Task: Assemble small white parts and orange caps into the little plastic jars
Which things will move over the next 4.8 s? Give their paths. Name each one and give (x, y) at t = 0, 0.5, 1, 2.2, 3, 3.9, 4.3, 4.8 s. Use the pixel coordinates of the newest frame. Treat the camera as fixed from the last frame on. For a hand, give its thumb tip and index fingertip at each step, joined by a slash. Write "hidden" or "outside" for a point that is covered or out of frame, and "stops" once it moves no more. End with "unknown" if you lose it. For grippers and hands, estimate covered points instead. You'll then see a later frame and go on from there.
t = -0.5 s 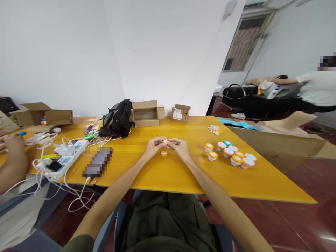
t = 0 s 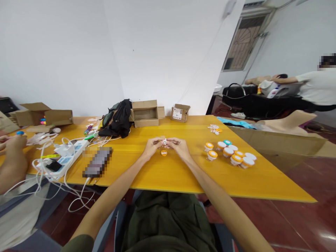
small white figurine: (165, 143) (165, 143) (165, 142) (171, 138) (168, 141) (165, 143) stops
left hand: (166, 142)/(166, 141) (166, 142)/(166, 141) (166, 143)/(164, 142) (157, 144)/(161, 139) (163, 142)/(165, 138) (166, 143)/(166, 142) stops
right hand: (164, 143)/(165, 141) (163, 144)/(166, 142) (164, 144)/(165, 143) (169, 138)/(172, 139) (166, 141)/(168, 141) (164, 142)/(163, 143) (166, 140)/(166, 140) (165, 141)/(167, 141)

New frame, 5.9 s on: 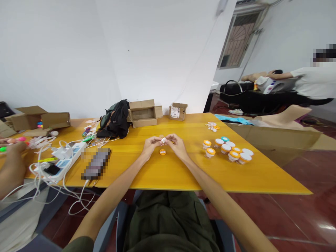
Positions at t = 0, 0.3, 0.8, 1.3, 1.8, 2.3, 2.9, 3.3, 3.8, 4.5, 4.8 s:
small white figurine: (163, 140) (163, 141) (163, 141) (164, 141) (164, 140) (162, 140) (158, 143) (158, 144) hidden hidden hidden
left hand: (164, 142)/(162, 141) (164, 142)/(162, 141) (165, 142)/(163, 142) (166, 142)/(163, 142) (165, 143)/(163, 141) (164, 142)/(161, 141) (157, 144)/(159, 145) (156, 146)/(159, 145) (161, 153)/(162, 148) stops
right hand: (163, 139)/(165, 140) (163, 140)/(162, 139) (163, 141)/(161, 141) (162, 141)/(162, 142) (163, 140)/(162, 140) (164, 139)/(161, 140) (167, 144)/(163, 145) (168, 145)/(163, 146) (169, 145)/(165, 146) (163, 147)/(161, 152) (163, 148)/(160, 151)

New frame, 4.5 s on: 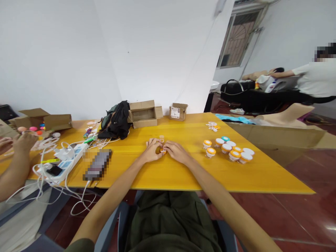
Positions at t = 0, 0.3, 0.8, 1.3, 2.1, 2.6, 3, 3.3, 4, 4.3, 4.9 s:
white round insert: hidden hidden hidden hidden hidden (151, 142) (158, 145) (161, 148) stops
left hand: (162, 154)/(164, 150) (163, 154)/(164, 150) (163, 154)/(164, 150) (163, 153)/(164, 150) (157, 151)/(160, 144) (152, 144)/(153, 142) (161, 147)/(160, 144) (163, 151)/(164, 147) (163, 153)/(164, 149) stops
right hand: (163, 148)/(161, 152) (164, 148)/(160, 152) (165, 149)/(161, 152) (164, 150)/(162, 152) (162, 149)/(160, 149) (161, 155)/(160, 151) (160, 154)/(160, 151) (160, 155)/(161, 151) (161, 158)/(161, 150) (161, 158)/(161, 150) (160, 151)/(161, 148)

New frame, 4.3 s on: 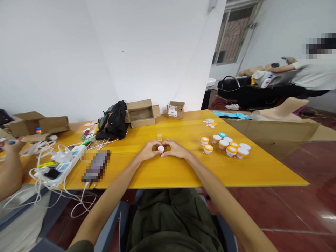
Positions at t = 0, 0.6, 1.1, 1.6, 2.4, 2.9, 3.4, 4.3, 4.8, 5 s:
left hand: (161, 152)/(163, 148) (163, 152)/(162, 148) (162, 152)/(161, 148) (162, 151)/(161, 148) (162, 150)/(162, 147) (162, 150)/(162, 148) (162, 150)/(162, 147) (160, 150)/(162, 147) (155, 145)/(158, 145) (155, 143)/(159, 143)
right hand: (160, 157)/(159, 148) (158, 150)/(159, 147) (159, 150)/(160, 150) (159, 150)/(159, 150) (161, 149)/(159, 149) (161, 149)/(161, 148) (159, 149)/(159, 148) (160, 147)/(159, 148) (162, 143)/(160, 145) (161, 143)/(159, 145)

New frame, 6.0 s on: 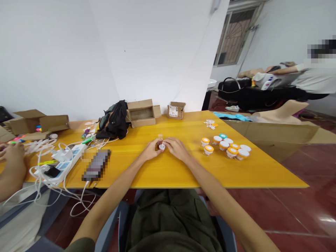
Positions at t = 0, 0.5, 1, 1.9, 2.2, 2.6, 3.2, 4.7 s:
small white figurine: (162, 145) (162, 145) (162, 146) (157, 141) (156, 141) (157, 142) (158, 143) (154, 136)
orange cap: (162, 149) (162, 149) (162, 149) (161, 142) (161, 143) (162, 143) (163, 143) (153, 140)
white round insert: (162, 147) (162, 148) (162, 148) (159, 142) (160, 142) (161, 143) (162, 143) (153, 139)
left hand: (163, 151)/(165, 143) (165, 150)/(164, 142) (165, 151)/(164, 147) (162, 145)/(160, 140) (163, 146)/(160, 140) (164, 147)/(161, 141) (164, 149)/(161, 142) (157, 142)/(155, 136)
right hand: (163, 143)/(160, 146) (161, 144)/(158, 147) (160, 145)/(159, 147) (160, 143)/(161, 142) (161, 143)/(161, 141) (162, 141)/(161, 145) (160, 137)/(161, 148) (160, 143)/(155, 138)

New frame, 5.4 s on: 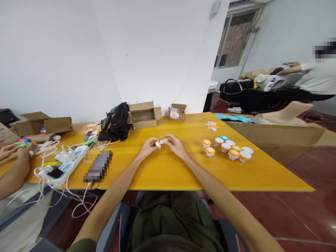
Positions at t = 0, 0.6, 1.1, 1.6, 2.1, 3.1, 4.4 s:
clear plastic jar: (165, 141) (163, 144) (163, 144) (163, 144) (162, 145) stops
right hand: (163, 142)/(162, 139) (161, 145)/(161, 142) (161, 143)/(162, 144) (161, 144)/(161, 146) (160, 145)/(161, 144) (161, 144)/(162, 145) (161, 143)/(164, 147)

